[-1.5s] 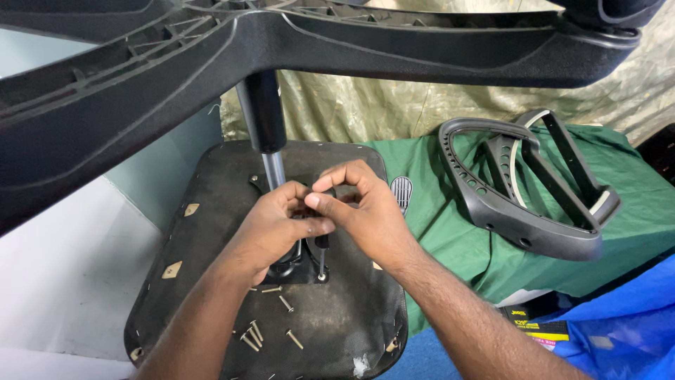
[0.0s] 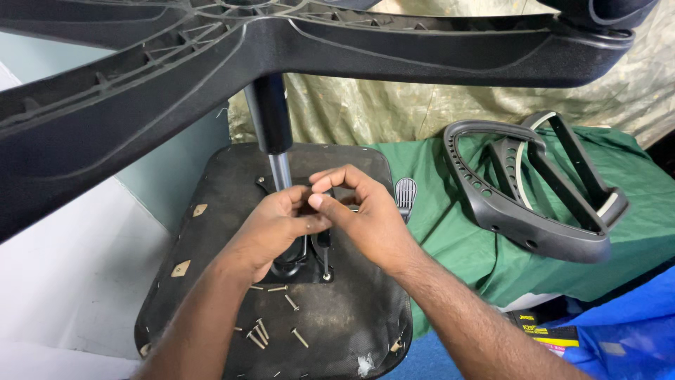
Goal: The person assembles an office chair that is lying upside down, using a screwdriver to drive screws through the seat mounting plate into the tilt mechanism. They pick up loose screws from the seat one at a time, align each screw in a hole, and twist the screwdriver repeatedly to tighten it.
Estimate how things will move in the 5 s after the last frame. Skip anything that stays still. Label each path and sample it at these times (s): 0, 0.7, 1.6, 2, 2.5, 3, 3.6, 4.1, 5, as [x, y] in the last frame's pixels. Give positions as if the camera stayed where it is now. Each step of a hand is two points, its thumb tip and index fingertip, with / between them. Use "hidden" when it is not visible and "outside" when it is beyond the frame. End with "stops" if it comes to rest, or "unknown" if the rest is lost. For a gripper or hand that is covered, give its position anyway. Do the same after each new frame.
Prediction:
right hand: [318, 201]/[319, 192] [317, 200]/[321, 191] [317, 202]/[321, 191] [321, 198]/[318, 187] [323, 193]/[314, 186] [329, 193]/[322, 184] [323, 195]/[318, 189] stops

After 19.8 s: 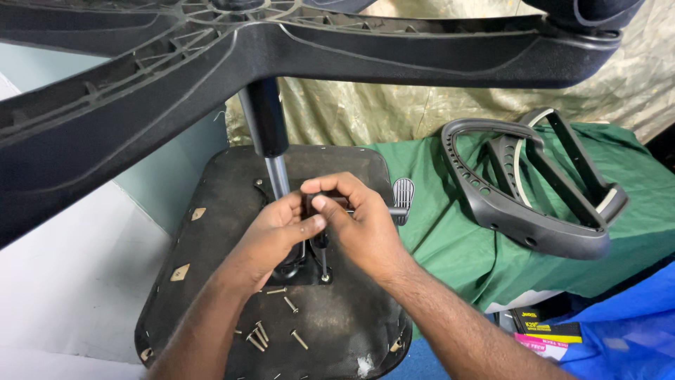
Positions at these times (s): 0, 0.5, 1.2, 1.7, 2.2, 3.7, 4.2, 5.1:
black-handled screwdriver: [320, 235] [319, 237] [317, 236] [315, 236] [316, 235] [313, 235] [298, 244] [306, 245]
left hand: [326, 217]/[334, 198] [325, 220]/[330, 198] [322, 224]/[328, 202] [318, 221]/[328, 201] [318, 220]/[326, 197] [317, 221]/[327, 202] [296, 227]/[312, 215] [315, 233]/[316, 215]
right hand: [313, 202]/[306, 188] [314, 204]/[307, 190] [305, 208]/[308, 189] [308, 205]/[304, 193] [306, 202]/[305, 194] [308, 201]/[302, 190] [295, 205]/[287, 197] [300, 213]/[309, 202]

